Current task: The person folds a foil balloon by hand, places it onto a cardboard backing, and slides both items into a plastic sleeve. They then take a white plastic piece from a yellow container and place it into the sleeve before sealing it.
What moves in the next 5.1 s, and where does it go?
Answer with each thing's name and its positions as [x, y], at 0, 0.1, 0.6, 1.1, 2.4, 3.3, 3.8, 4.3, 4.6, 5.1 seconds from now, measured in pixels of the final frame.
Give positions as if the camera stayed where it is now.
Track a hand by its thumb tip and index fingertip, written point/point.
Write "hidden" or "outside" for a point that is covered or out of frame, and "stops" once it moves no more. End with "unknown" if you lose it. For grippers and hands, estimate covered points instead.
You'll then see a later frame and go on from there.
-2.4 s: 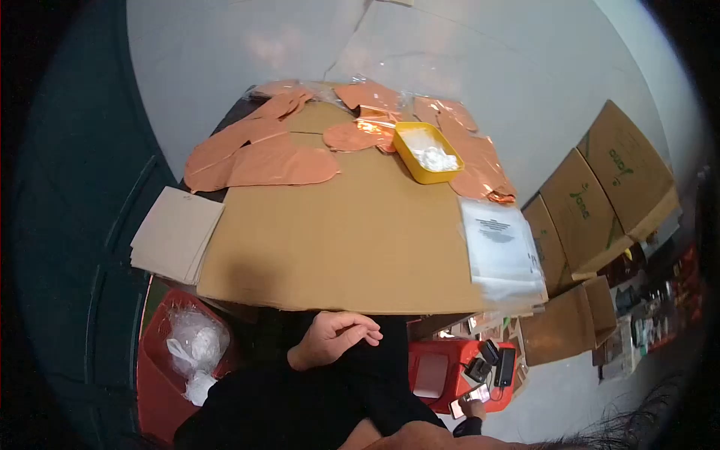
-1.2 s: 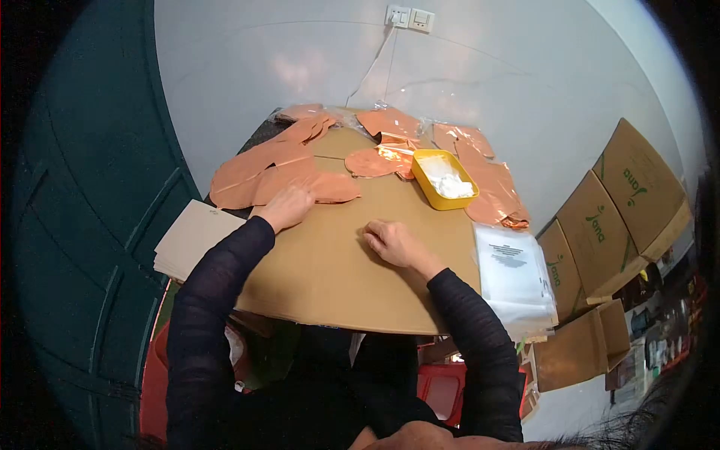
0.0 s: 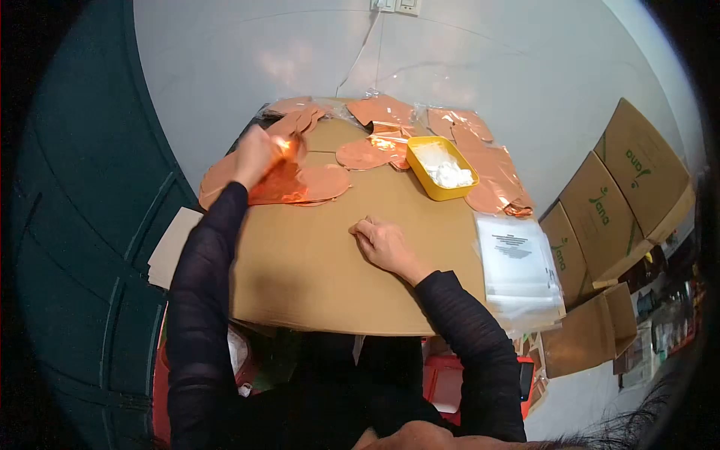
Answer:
rose gold foil letter A balloon: [276, 169] [270, 127] [307, 201] [328, 246] [364, 289] [366, 257] stops
left hand: [267, 138]/[264, 139] [247, 107]/[246, 108] [324, 219]/[332, 211] [304, 205]/[299, 203] [378, 248]/[379, 232] [268, 203]/[273, 184] [309, 242]/[316, 227] [296, 266]/[301, 256] [332, 268]/[334, 261] [355, 220]/[351, 215]
right hand: [359, 234]/[358, 232] [359, 234]/[357, 232] [355, 234]/[375, 182] [339, 333]/[342, 288] [382, 294]/[390, 256] [405, 262]/[409, 231] stops

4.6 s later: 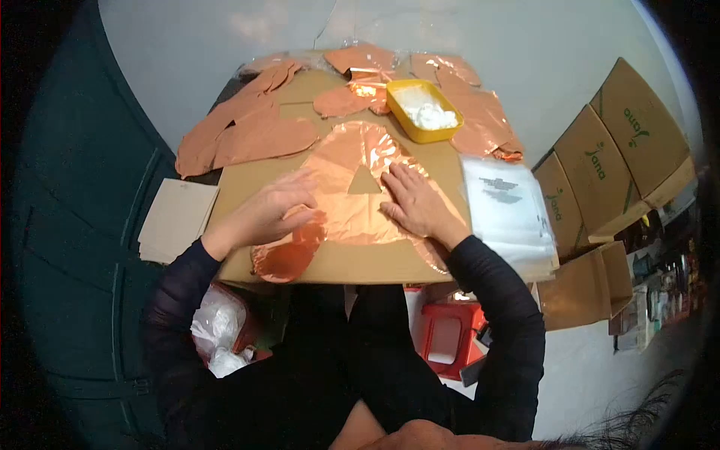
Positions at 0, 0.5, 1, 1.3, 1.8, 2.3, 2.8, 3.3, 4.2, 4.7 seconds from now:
yellow container of white plastic pieces: [424, 110] [424, 110] [424, 110] [424, 110] [424, 110] [423, 105] [429, 100] [403, 83] stops
left hand: [308, 217]/[309, 210] [332, 167]/[328, 163] [301, 165]/[299, 161] [291, 163]/[289, 160] [305, 157]/[302, 154] [317, 123]/[323, 116] [320, 126]/[333, 114] [297, 85]/[309, 88] [317, 96]/[320, 100] [323, 101]/[321, 100]
right hand: [384, 205]/[389, 175] [384, 206]/[389, 174] [383, 207]/[389, 175] [383, 207]/[389, 175] [392, 207]/[400, 164] [432, 131]/[432, 128] [420, 128]/[424, 130] [349, 118]/[349, 115] [341, 105]/[345, 108] [339, 100]/[347, 108]

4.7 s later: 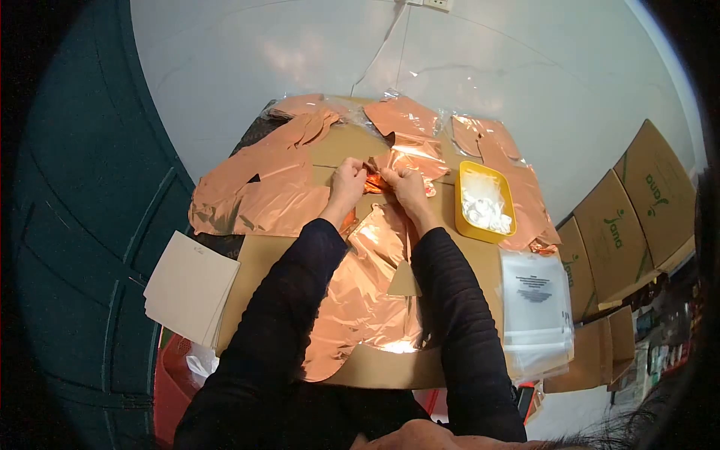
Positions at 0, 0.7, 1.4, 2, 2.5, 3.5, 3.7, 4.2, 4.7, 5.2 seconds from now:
rose gold foil letter balloon with red valve: [399, 160] [400, 161] [402, 161] [402, 161] [424, 126] [433, 118] [423, 132] [425, 180] [437, 246] [432, 288]
left hand: [362, 170]/[360, 168] [364, 168]/[364, 181] [367, 168]/[366, 183] [369, 170]/[362, 185] [364, 168]/[360, 180] [367, 164]/[356, 159] [403, 185]/[398, 175] [421, 167]/[415, 155] [404, 106]/[403, 114] [360, 287]/[405, 233]
right hand: [381, 173]/[388, 184] [377, 184]/[376, 183] [382, 181]/[385, 180] [384, 173]/[390, 185] [459, 99]/[459, 102] [480, 107]/[480, 106] [458, 129]/[462, 127] [457, 255]/[461, 252] [441, 350]/[450, 347] [421, 372]/[430, 370]

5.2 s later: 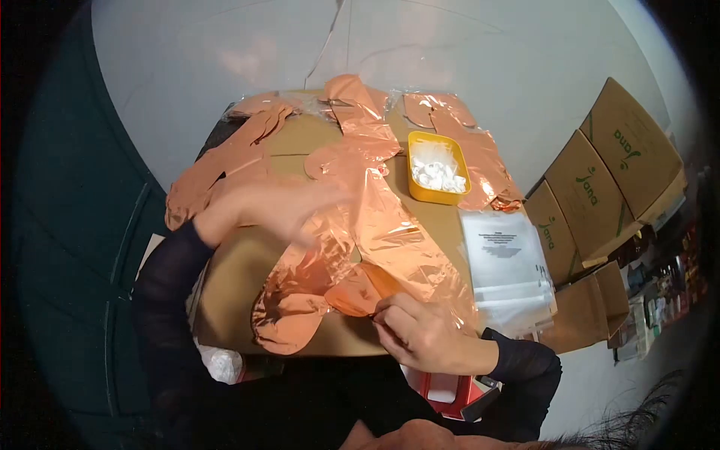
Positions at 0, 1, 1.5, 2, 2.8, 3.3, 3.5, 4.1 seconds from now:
rose gold foil letter balloon with red valve: [377, 242] [358, 298] stops
left hand: [315, 253]/[351, 198] [282, 352]/[294, 353] [288, 399]/[305, 348] [320, 369]/[336, 341] [315, 372]/[330, 346] [312, 369]/[327, 345] stops
right hand: [379, 326]/[387, 323] [432, 312]/[433, 290] [433, 314]/[435, 294] [432, 315]/[435, 296] [434, 325]/[438, 305] [435, 322]/[437, 303] stops

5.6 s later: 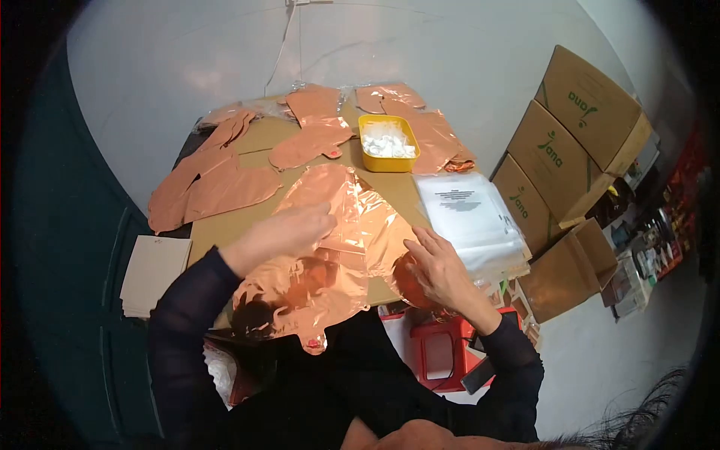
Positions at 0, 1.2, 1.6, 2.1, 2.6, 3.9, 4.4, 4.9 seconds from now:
right hand: [411, 267]/[411, 242] [426, 180]/[426, 180] [449, 157]/[451, 159] [412, 144]/[419, 151] [421, 141]/[424, 147] [421, 146]/[421, 149] [417, 153]/[420, 157] [419, 143]/[418, 147]

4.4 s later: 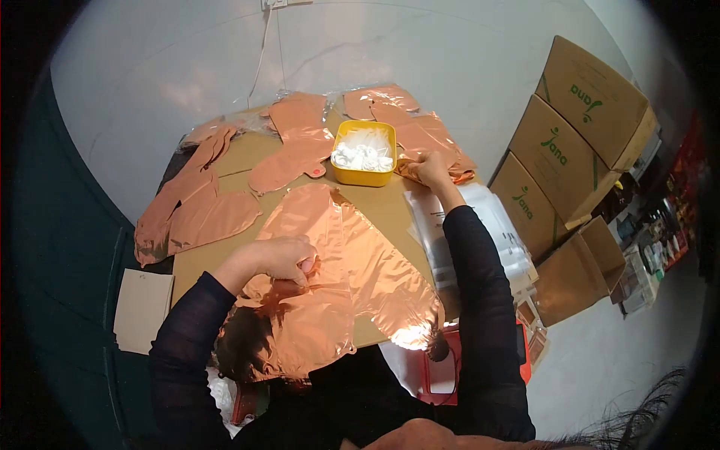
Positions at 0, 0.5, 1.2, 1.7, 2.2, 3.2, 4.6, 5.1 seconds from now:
rose gold foil letter balloon: [428, 146] [427, 144] [427, 141] [414, 138] [411, 109] [353, 190] [350, 284] [353, 270]
left hand: [301, 286]/[297, 271] [301, 288]/[298, 271] [303, 286]/[298, 270] [303, 286]/[297, 272] [302, 285]/[297, 270] [304, 285]/[298, 270] [318, 219]/[309, 251] [335, 260]/[340, 263]
right hand: [409, 165]/[412, 169] [410, 154]/[409, 158] [411, 156]/[412, 158] [429, 121]/[424, 117] [434, 86]/[426, 81] [337, 217]/[334, 222] [344, 222]/[345, 218] [312, 341]/[302, 325]

